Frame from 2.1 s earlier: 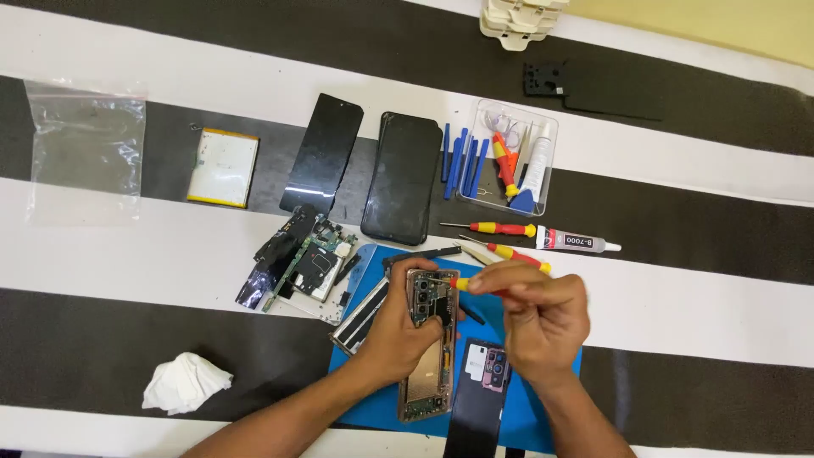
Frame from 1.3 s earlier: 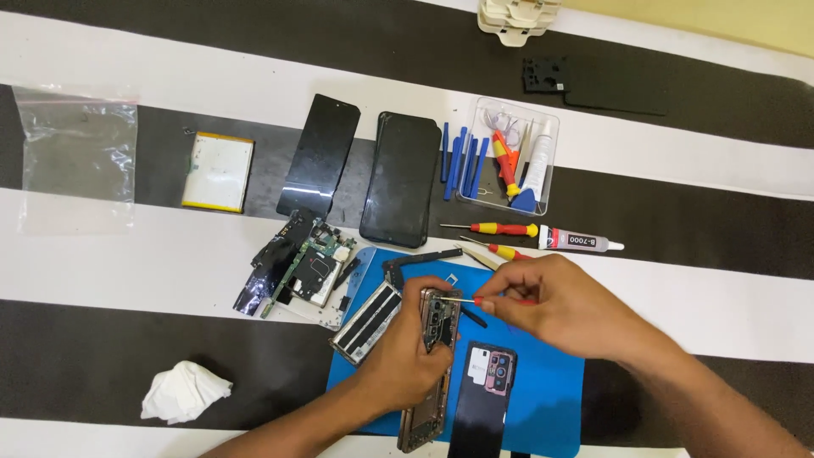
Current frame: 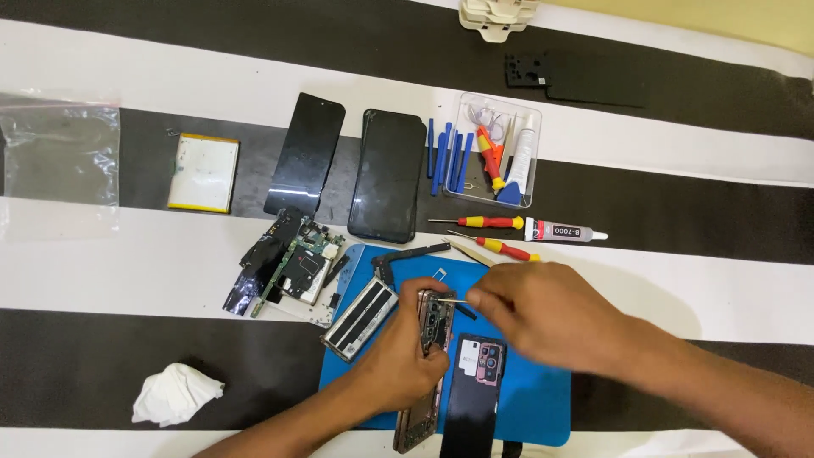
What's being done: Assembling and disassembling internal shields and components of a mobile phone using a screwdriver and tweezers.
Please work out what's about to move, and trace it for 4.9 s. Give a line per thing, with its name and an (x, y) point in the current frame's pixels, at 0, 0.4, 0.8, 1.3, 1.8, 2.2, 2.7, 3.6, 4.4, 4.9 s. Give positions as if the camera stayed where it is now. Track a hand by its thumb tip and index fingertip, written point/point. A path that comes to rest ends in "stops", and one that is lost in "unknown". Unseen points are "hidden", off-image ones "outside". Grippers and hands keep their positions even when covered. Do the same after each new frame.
red and yellow screwdriver: (463, 303) (454, 302) (456, 301) (452, 301) (463, 290) (474, 278) (479, 290) stops
left hand: (440, 349)/(446, 297) (436, 347)/(439, 293) (438, 349)/(441, 292) (440, 344)/(440, 290) (430, 298)/(443, 295) (428, 301)/(428, 257) (428, 320)/(437, 284) stops
right hand: (466, 304)/(478, 310) (472, 318)/(468, 298) (459, 308)/(481, 305) (477, 293)/(477, 301) (462, 298)/(457, 295) (466, 285)/(476, 231) (474, 300)/(524, 263) (479, 287)/(506, 261) stops

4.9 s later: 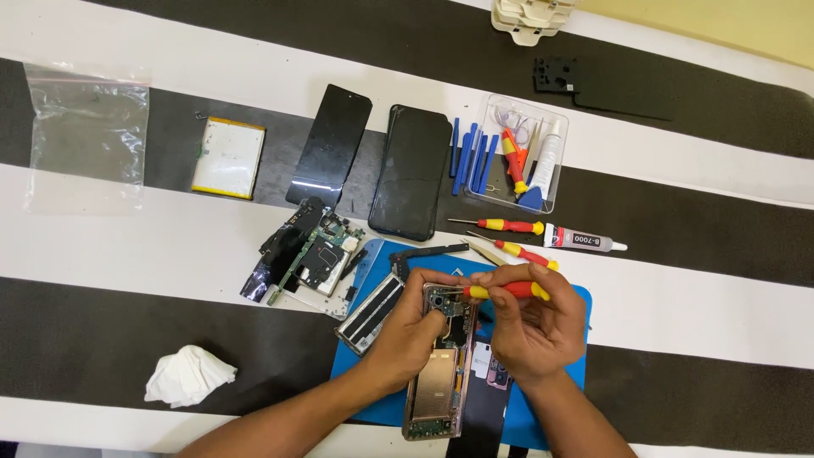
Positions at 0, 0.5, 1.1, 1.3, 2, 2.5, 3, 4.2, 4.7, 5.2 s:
red and yellow screwdriver: (506, 291) (505, 289) (507, 302) (518, 307) (526, 338) (535, 354) hidden hidden hidden hidden
left hand: (440, 319)/(456, 286) (441, 320)/(454, 286) (439, 319)/(454, 284) (437, 317)/(450, 284) (438, 316)/(452, 281) (436, 318)/(453, 284) (431, 277)/(454, 285) (422, 276)/(457, 283) stops
right hand: (501, 289)/(534, 267) (505, 287)/(539, 263) (483, 301)/(517, 284) (494, 302)/(528, 266) (477, 314)/(523, 287) (479, 317)/(518, 297) (491, 296)/(522, 292) (498, 288)/(541, 283) (512, 290)/(521, 265) (501, 297)/(540, 286)

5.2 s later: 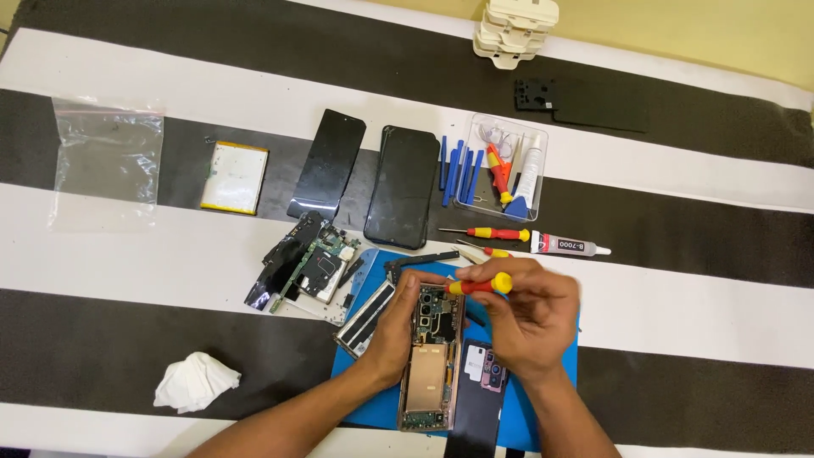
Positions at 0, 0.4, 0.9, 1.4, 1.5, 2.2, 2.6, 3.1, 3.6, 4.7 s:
red and yellow screwdriver: (476, 286) (461, 289) (529, 281) (471, 288) (484, 297) stops
metal tweezers: (471, 256) (471, 256) (471, 256) (476, 259) (475, 238) (496, 238) (479, 275) (450, 283) (446, 283) (444, 279)
right hand: (483, 293)/(516, 280) (469, 300)/(506, 293) (524, 263)/(524, 238) (471, 269)/(477, 247) (471, 264)/(477, 257) (506, 251)/(502, 234) (502, 287)/(490, 270) (473, 292)/(464, 277) (471, 291)/(465, 275) (471, 285)/(463, 272)

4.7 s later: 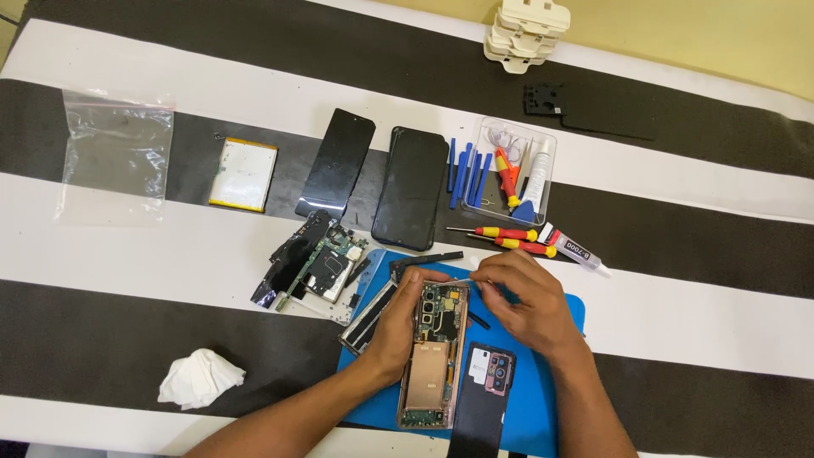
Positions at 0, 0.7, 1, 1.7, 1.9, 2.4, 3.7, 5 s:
opened copper phone chassis: (432, 356) (438, 393) (439, 388) (429, 338) (424, 329) (417, 323) (397, 304) (412, 321)
metal tweezers: (460, 281) (419, 268) (401, 263) (483, 279) (476, 290) (457, 316) (460, 339) (440, 324)
left hand: (419, 274)/(448, 281) (469, 326)/(490, 322) (462, 319)/(476, 292) (402, 265)/(435, 267) (393, 260)/(430, 254) (374, 251)/(414, 239) (339, 254)/(370, 233) (368, 265)/(409, 254)
right hand: (479, 288)/(472, 274) (391, 280)/(387, 273) (413, 268)/(400, 257) (499, 293)/(497, 273) (486, 307)/(489, 283) (463, 332)/(465, 314) (463, 362)/(466, 339) (450, 343)/(451, 322)

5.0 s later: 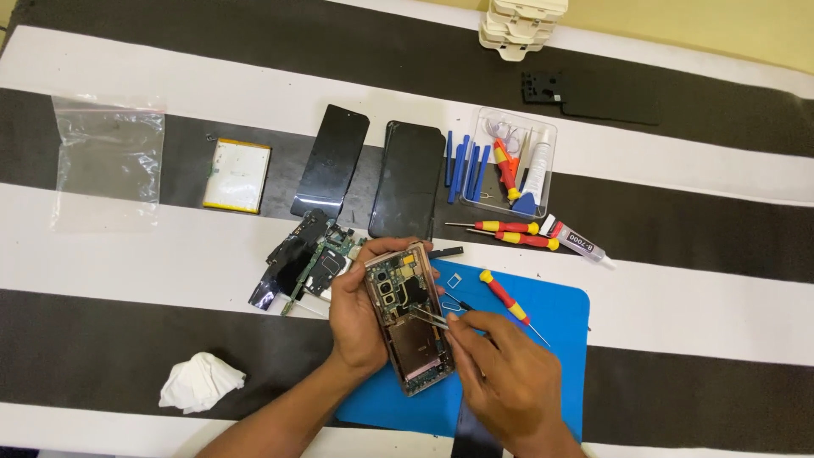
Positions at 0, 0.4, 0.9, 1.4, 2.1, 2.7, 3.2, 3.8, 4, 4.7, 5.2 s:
opened copper phone chassis: (411, 319) (407, 314) (413, 318) (403, 307) (403, 309) (403, 311) (402, 309) (427, 346) stops
red and yellow screwdriver: (511, 304) (511, 304) (511, 304) (511, 304) (511, 304) (511, 304) (511, 304) (511, 304) (512, 299) (514, 286) (515, 278)
metal tweezers: (440, 322) (419, 329) (461, 311) (409, 352) (395, 352) (393, 352) (393, 354) (511, 300) (482, 298) stops
left hand: (365, 263)/(406, 251) (360, 277)/(398, 252) (362, 273)/(399, 253) (347, 283)/(380, 255) (348, 286)/(377, 255) (345, 286)/(373, 255) (342, 282)/(373, 254) (393, 278)/(434, 274) (396, 276)/(437, 272) (392, 277)/(433, 273) (387, 275)/(428, 271)
right hand: (450, 341)/(451, 319) (430, 349)/(435, 333) (480, 340)/(471, 321) (411, 381)/(409, 358) (382, 408)/(386, 364) (386, 382)/(396, 392) (391, 387)/(395, 374) (492, 302)/(485, 288) (480, 306)/(476, 289) (509, 285)/(515, 261) (513, 290)/(519, 259)

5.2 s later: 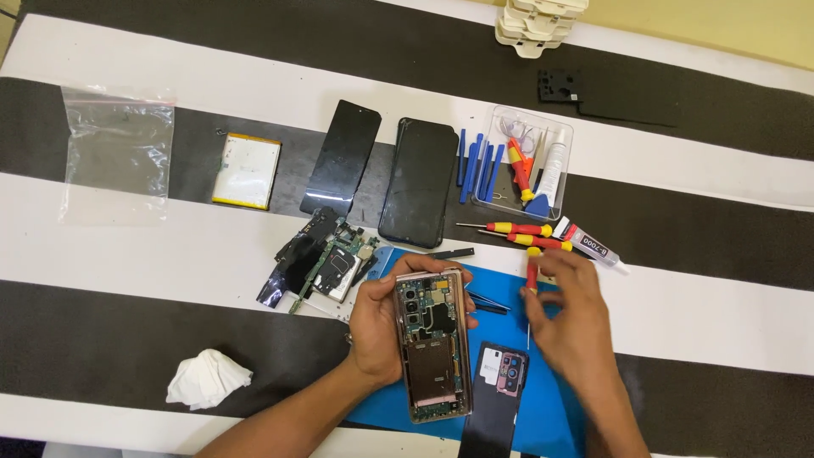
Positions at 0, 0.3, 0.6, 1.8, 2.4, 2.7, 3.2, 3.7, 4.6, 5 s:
opened copper phone chassis: (434, 346) (439, 352) (443, 355) (447, 364) (446, 362) (444, 365) (442, 377) stops
red and yellow screwdriver: (530, 285) (530, 296) (510, 285) (511, 300) (512, 318) (513, 324) (474, 327) (474, 326) (488, 333) (482, 328)
left hand: (397, 276)/(439, 274) (413, 276)/(451, 274) (422, 277)/(461, 279) (436, 288)/(478, 294) (428, 284)/(472, 287) (431, 288)/(472, 291) (433, 294)/(471, 307) stops
right hand: (523, 294)/(530, 262) (541, 299)/(548, 234) (507, 307)/(505, 219) (493, 309)/(567, 279) (481, 318)/(558, 291) (499, 325)/(514, 326) (484, 346)/(476, 339) (471, 322)/(496, 361) (479, 344)/(482, 338) (479, 339)/(496, 339)

